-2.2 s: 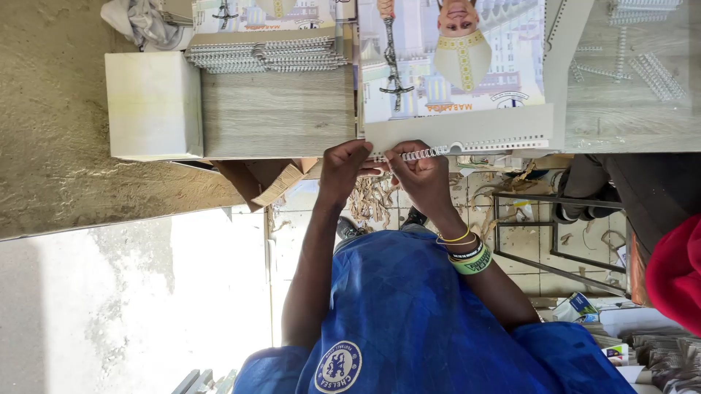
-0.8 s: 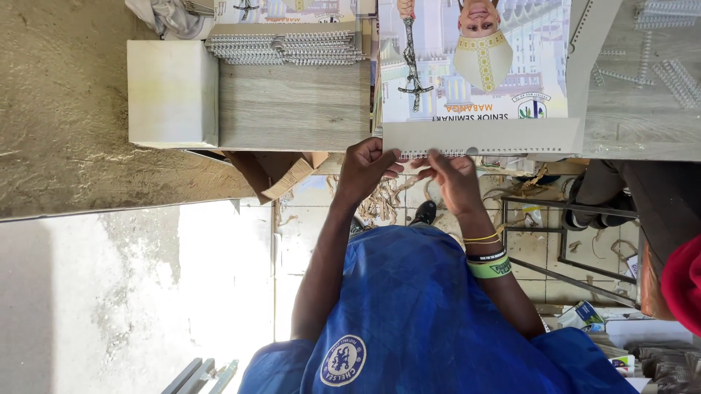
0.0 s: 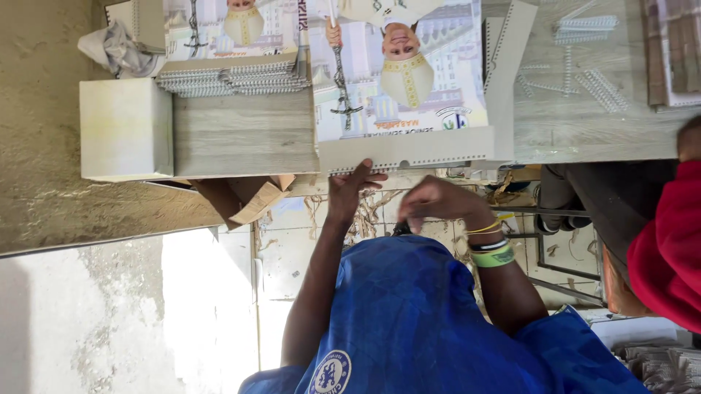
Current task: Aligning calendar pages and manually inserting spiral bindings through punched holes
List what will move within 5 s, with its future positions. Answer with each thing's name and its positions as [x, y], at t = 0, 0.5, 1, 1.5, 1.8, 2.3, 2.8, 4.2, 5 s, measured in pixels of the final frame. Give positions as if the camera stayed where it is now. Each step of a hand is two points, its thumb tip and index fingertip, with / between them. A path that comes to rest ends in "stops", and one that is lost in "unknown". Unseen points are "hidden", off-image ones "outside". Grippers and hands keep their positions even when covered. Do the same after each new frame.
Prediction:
white wire spiral binding: [361, 170] [358, 168] [347, 170] [346, 167] [349, 166] hidden hidden [357, 169] [352, 168]
white wire spiral binding: hidden hidden hidden [546, 57] [547, 46] [530, 17] [416, 135] [435, 162] [445, 158]
left hand: [371, 163]/[376, 168] [365, 160]/[368, 158] [355, 161]/[363, 167] [355, 159]/[365, 168] [356, 158]/[367, 167] [410, 165]/[408, 184] [418, 123]/[419, 112] [413, 163]/[410, 167] [409, 157]/[413, 168]
right hand: [402, 215]/[402, 224] [527, 74]/[534, 69] [536, 67]/[535, 67] [545, 63]/[546, 59] [556, 64]/[560, 55] [551, 30]/[557, 32] [410, 154]/[414, 125] [443, 140]/[426, 130] [465, 107]/[472, 81]

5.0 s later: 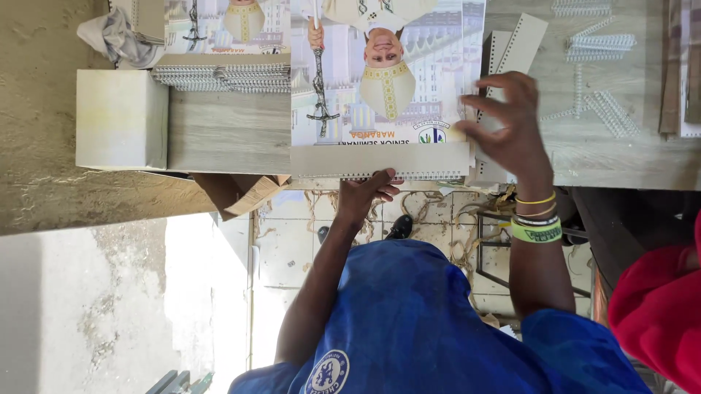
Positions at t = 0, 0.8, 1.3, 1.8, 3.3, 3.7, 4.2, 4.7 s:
calendar with grey cardboard header: [386, 63] [379, 64] [382, 72] [381, 71] [208, 11] [210, 12] hidden hidden
white wire spiral binding: [334, 177] [329, 177] [331, 180] [332, 180] [180, 68] hidden hidden hidden
white wire spiral binding: [429, 175] [425, 176] [423, 180] [421, 180] [231, 69] hidden hidden hidden
bunch of spiral-bound calendars: [227, 33] [227, 33] [227, 33] [227, 33] [227, 33] [225, 22] [227, 19] [223, 3]
left hand: [392, 171]/[397, 182] [388, 173]/[387, 177] [391, 181]/[385, 181] [391, 177]/[390, 182] [162, 49]/[165, 77] [270, 100]/[256, 50] [262, 67]/[256, 31] [256, 60]/[245, 18]
right hand: [453, 126]/[461, 101] [459, 177]/[460, 200] [439, 174]/[435, 185] [445, 172]/[434, 196] [237, 55]/[237, 76] [232, 176]/[239, 183] [232, 180]/[237, 186] [250, 86]/[240, 91]

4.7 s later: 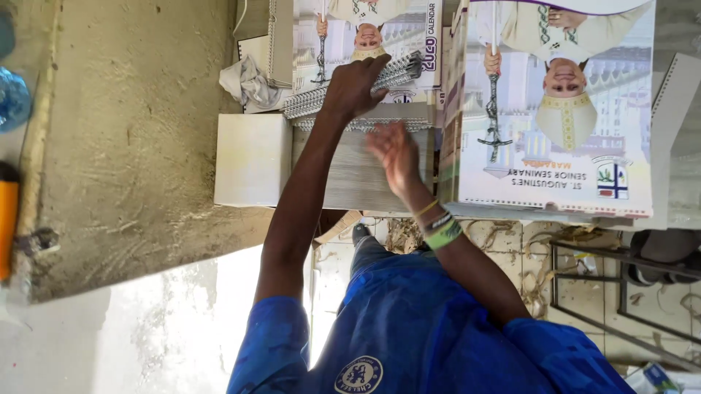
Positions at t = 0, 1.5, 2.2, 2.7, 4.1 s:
bunch of spiral-bound calendars: [356, 44] [265, 70] [335, 91] [348, 55] [359, 55]
left hand: [388, 95]/[387, 58] [180, 15]/outside outside outside [490, 194]/[497, 177]
right hand: [400, 123]/[384, 127] [353, 106]/[337, 124] [366, 152]/[367, 140] [349, 115]/[358, 110] [433, 269]/[410, 253]

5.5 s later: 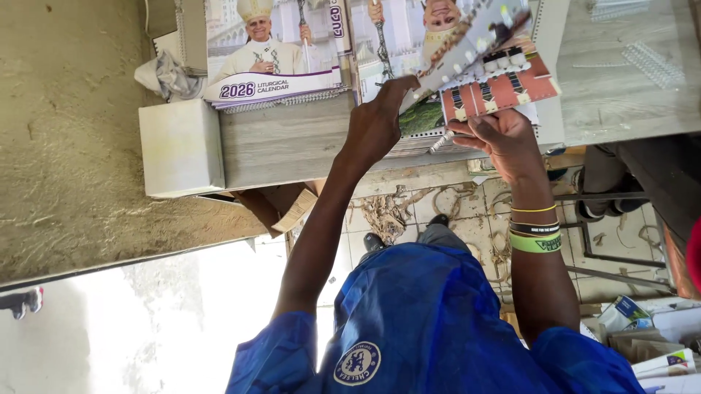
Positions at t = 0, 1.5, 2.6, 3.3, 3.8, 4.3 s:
set of loose punched calendar pages: [444, 38] [444, 27] [445, 25] [445, 30] [445, 29] [444, 17]
left hand: [397, 108]/[417, 85] [416, 127]/[421, 99] [415, 123]/[413, 113] [413, 119]/[417, 115] [412, 110]/[406, 115] [421, 110]/[414, 90]
right hand: [470, 124]/[475, 115] [431, 128]/[452, 149] [434, 116]/[439, 138] [431, 121]/[447, 145] [437, 132]/[436, 107] [461, 114]/[452, 83]

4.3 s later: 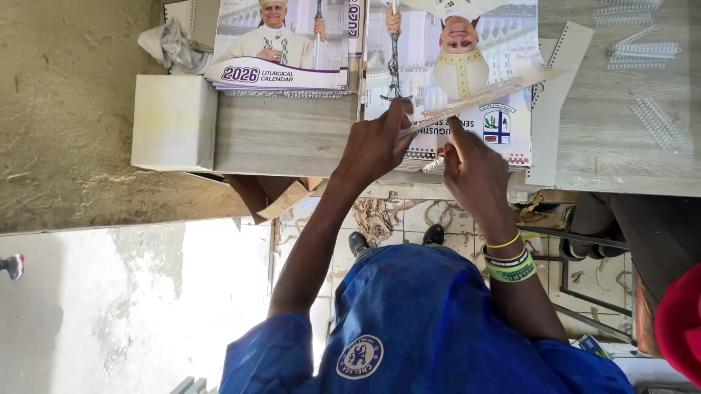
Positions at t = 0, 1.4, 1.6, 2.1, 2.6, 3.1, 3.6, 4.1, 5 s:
set of loose punched calendar pages: [455, 44] outside outside outside [493, 40] [452, 58] [444, 61] [445, 62] [453, 62]
grey punched cardboard strip: [553, 98] [553, 98] [553, 98] [553, 98] [553, 98] [553, 98] [555, 107] [582, 78] [590, 106]
left hand: [415, 134]/[412, 113] outside outside [429, 17]/[425, 19] [412, 45]/[360, 36] [376, 164]/[373, 173] [365, 167]/[371, 171] [365, 169]/[371, 173] [380, 169]/[381, 176]
right hand: [453, 146]/[449, 113] outside [686, 31]/outside [671, 54]/[688, 10] [580, 41]/[570, 19] [591, 90]/[578, 91] [566, 140]/[563, 128] [566, 171]/[554, 159] [614, 157]/[600, 156]

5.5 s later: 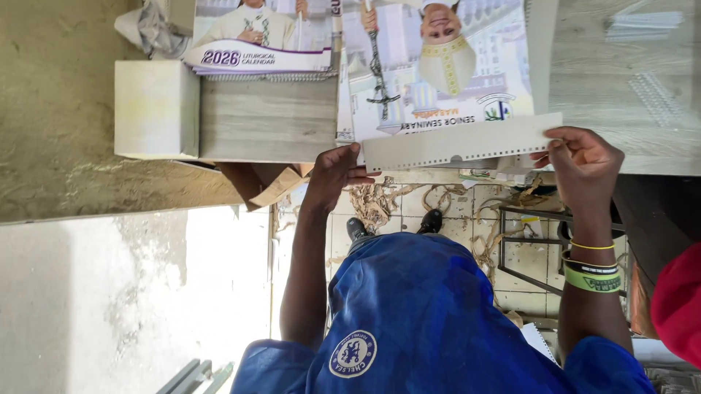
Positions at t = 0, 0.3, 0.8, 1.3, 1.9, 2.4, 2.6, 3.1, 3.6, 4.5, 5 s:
set of loose punched calendar pages: [438, 49] [438, 47] [435, 47] [434, 51] [435, 50] [437, 40] [438, 40] [438, 38] [436, 41] [439, 42] [458, 26]
grey punched cardboard strip: [462, 142] [453, 141] [479, 115] [461, 133] [455, 136] [439, 137] [437, 136] [437, 135] [436, 135] [439, 134] [457, 134]
white wire spiral binding: hidden hidden hidden hidden hidden hidden hidden [581, 85] [580, 86] [606, 81] [597, 69]
left hand: [357, 147]/[371, 147] [360, 161]/[364, 157] [359, 155]/[364, 157] [359, 155]/[366, 153] [355, 154]/[367, 149] [352, 152]/[358, 155] [349, 152]/[353, 156] [349, 151]/[353, 154] [348, 151]/[353, 155] [352, 151]/[357, 155] [377, 149]/[375, 153]
right hand: [552, 140]/[546, 135] [540, 140]/[531, 135] [572, 137]/[565, 120] [555, 134]/[546, 127] [544, 133]/[534, 130] [603, 87]/[602, 83] [543, 85]/[546, 85] [604, 61]/[607, 62] [580, 109]/[587, 104] [607, 96]/[605, 92] [613, 87]/[601, 79]

